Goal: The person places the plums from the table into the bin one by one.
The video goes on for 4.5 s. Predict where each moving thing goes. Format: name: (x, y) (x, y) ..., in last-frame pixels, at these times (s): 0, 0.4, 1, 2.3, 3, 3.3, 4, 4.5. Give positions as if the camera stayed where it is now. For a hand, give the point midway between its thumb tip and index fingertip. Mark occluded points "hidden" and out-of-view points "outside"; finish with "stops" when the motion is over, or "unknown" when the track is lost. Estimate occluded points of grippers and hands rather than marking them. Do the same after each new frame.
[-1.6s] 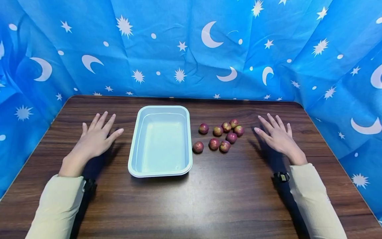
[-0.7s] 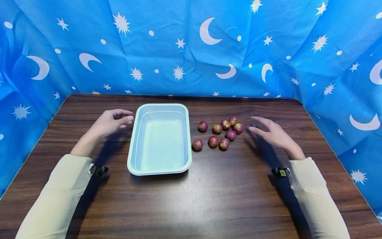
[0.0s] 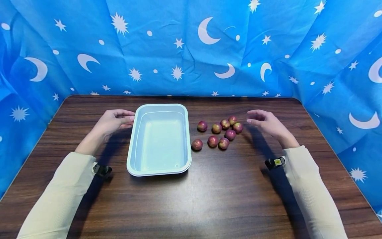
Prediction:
yellow-red plum: (238, 127) (238, 127) (237, 128) (239, 114) (219, 103) (206, 109) (186, 122) (176, 133)
right hand: (246, 117) (242, 119) (238, 123) (240, 109) (219, 99) (206, 104) (185, 117) (175, 129)

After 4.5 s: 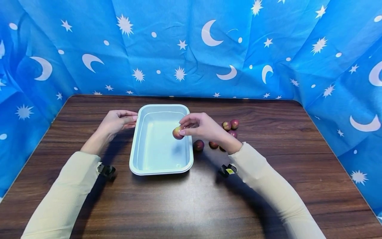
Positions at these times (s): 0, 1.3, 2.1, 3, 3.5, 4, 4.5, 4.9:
yellow-red plum: (178, 133) (178, 146) stops
right hand: (178, 128) (214, 119) (238, 120) (236, 121) (234, 121) (236, 122) (238, 119) (238, 116)

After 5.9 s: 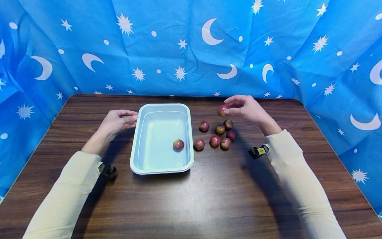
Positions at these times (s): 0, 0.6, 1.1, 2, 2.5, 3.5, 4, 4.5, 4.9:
red plum: (223, 111) (206, 115) (192, 119) (179, 145) stops
right hand: (222, 107) (204, 110) (191, 115) (179, 125) (184, 124) (207, 119) (223, 117) (235, 119) (238, 126)

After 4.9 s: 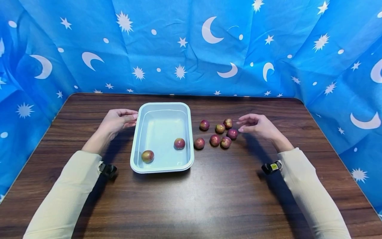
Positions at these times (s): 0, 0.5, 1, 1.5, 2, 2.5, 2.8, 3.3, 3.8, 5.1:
purple-red plum: (232, 133) (232, 134) (232, 134) (232, 133) (233, 133) (234, 131) (234, 127) (229, 122) (222, 117) (190, 122)
right hand: (238, 125) (234, 130) (233, 130) (232, 131) (233, 131) (234, 128) (234, 125) (230, 118) (222, 114) (189, 118)

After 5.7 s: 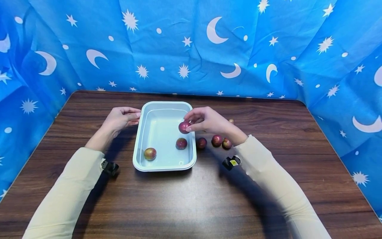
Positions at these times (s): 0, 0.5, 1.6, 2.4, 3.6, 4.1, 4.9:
purple-red plum: (184, 127) (177, 160) stops
right hand: (183, 124) (186, 124) (207, 119) (227, 127) (228, 137) stops

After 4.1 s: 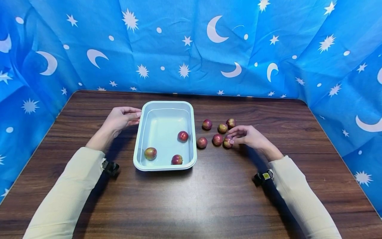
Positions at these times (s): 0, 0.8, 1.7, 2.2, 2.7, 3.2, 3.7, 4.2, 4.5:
red and yellow-green plum: (228, 143) (228, 143) (226, 131) (219, 123) (212, 119) (204, 118) (189, 121) (181, 127) (180, 151)
right hand: (228, 137) (229, 138) (226, 126) (219, 118) (211, 113) (202, 113) (186, 115) (178, 122) (179, 122)

